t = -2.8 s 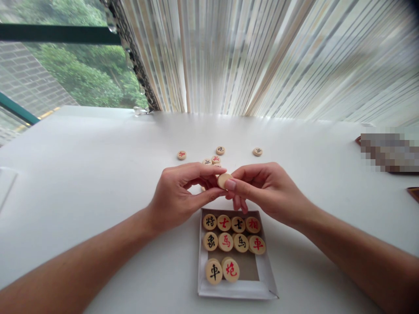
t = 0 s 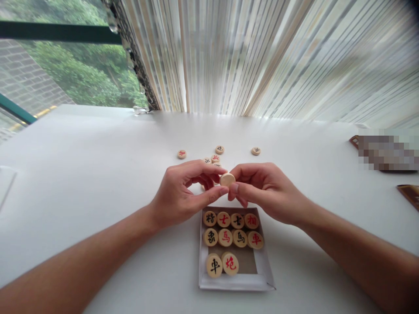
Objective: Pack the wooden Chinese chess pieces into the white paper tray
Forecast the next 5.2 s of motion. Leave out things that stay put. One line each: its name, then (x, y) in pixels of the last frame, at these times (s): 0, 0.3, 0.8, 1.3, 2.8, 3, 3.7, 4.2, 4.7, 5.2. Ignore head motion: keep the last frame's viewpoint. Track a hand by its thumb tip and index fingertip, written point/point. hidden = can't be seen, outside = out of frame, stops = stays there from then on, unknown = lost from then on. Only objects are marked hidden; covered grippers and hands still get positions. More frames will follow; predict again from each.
wooden chess piece with black 炮: (228, 181) (226, 182) (231, 196) (234, 202) (247, 262) stops
left hand: (229, 193)/(228, 176) (225, 187)/(227, 182) (226, 195)/(232, 199) (228, 205)/(233, 204) (218, 190)/(231, 193) stops
right hand: (220, 195)/(227, 196) (223, 192)/(221, 187) (231, 209)/(225, 196) (234, 211)/(230, 210) (255, 273)/(247, 266) (254, 268)/(250, 270) (254, 269)/(243, 277) (251, 269)/(243, 270) (252, 270)/(241, 270) (252, 269)/(246, 270)

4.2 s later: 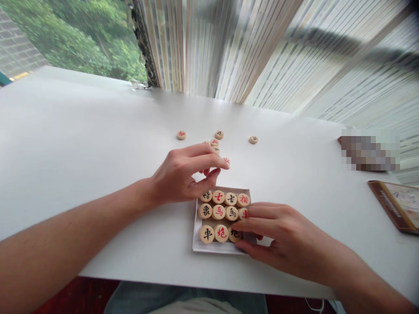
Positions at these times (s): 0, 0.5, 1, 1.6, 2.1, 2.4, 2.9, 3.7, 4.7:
wooden chess piece with black 炮: (219, 134) (219, 134) (219, 134) (219, 134) (219, 134) (219, 134) (219, 134) (219, 134) (241, 147)
left hand: (215, 169)/(228, 172) (215, 169)/(228, 172) (215, 169)/(228, 172) (216, 168)/(228, 172) (217, 168)/(228, 173) (218, 170)/(230, 175) (214, 164)/(227, 170) (193, 137)/(201, 139) (211, 154)/(217, 156)
right hand: (239, 237)/(231, 239) (239, 238)/(230, 239) (240, 238)/(234, 239) (238, 238)/(233, 239) (236, 239)/(232, 239) (236, 239)/(232, 238) (243, 233)/(240, 233) (224, 133)/(223, 128) (236, 143)/(233, 145)

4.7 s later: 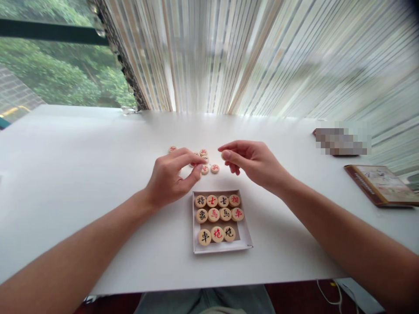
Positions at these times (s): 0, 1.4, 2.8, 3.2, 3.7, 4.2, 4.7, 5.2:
wooden chess piece with black 炮: (224, 155) (224, 181) (228, 179) (231, 185) (228, 187) (227, 181) (225, 177) (225, 177)
left hand: (201, 165)/(206, 165) (220, 182)/(223, 178) (227, 190)/(234, 172) (227, 195)/(239, 182) (228, 196)/(237, 181) (223, 190)/(232, 173) (222, 186)/(226, 169) (223, 186)/(226, 172)
right hand: (220, 152)/(219, 154) (225, 186)/(221, 178) (226, 196)/(224, 178) (223, 195)/(229, 193) (226, 193)/(232, 193) (223, 198)/(225, 183) (226, 192)/(228, 174) (228, 189)/(225, 172)

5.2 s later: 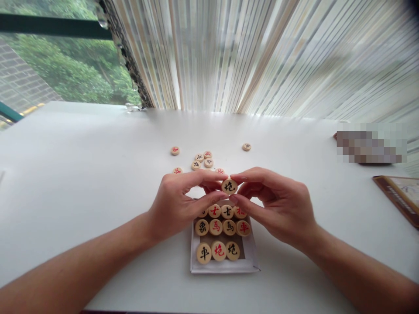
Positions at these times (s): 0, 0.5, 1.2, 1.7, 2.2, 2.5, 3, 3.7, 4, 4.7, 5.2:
wooden chess piece with black 炮: (229, 187) (229, 189) (231, 194) (232, 202) (232, 197) (233, 199) (234, 200) (231, 191) (231, 194) (239, 214) (240, 250)
left hand: (227, 196)/(230, 181) (229, 197)/(231, 187) (229, 204)/(235, 187) (234, 210)/(238, 202) (233, 210)/(234, 191) (234, 209)/(236, 194) (231, 210)/(235, 197) (226, 202)/(229, 189) (226, 198)/(229, 195) (227, 210)/(232, 216) (216, 202)/(231, 206)
right hand: (232, 200)/(230, 181) (230, 199)/(228, 193) (224, 215)/(225, 198) (223, 212)/(228, 211) (231, 210)/(225, 201) (229, 217)/(224, 202) (224, 227)/(228, 207) (230, 201)/(226, 193) (230, 204)/(223, 192) (240, 221)/(239, 215) (245, 254)/(240, 253)

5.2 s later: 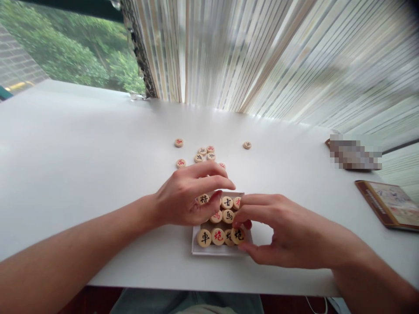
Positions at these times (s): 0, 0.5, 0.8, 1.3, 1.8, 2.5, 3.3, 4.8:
wooden chess piece with black 炮: (238, 235) (233, 238) (233, 237) (233, 238) (232, 238) (232, 244) hidden hidden
right hand: (242, 240)/(238, 238) (238, 244)/(232, 242) (237, 242)/(233, 241) (238, 243)/(233, 244) (236, 243)/(230, 244) (219, 248)/(218, 253) (214, 240)/(219, 247) (214, 234)/(219, 243)

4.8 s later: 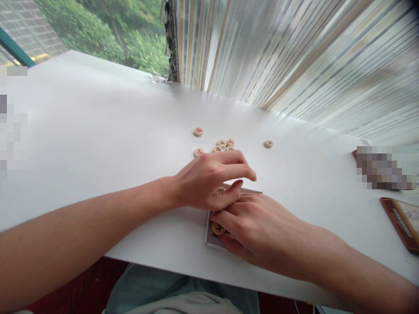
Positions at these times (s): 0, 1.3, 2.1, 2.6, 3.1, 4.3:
right hand: (226, 225)/(230, 235) (243, 229)/(249, 232) (239, 232)/(242, 235) (242, 230)/(240, 235) (242, 229)/(243, 233) (236, 228)/(242, 240)

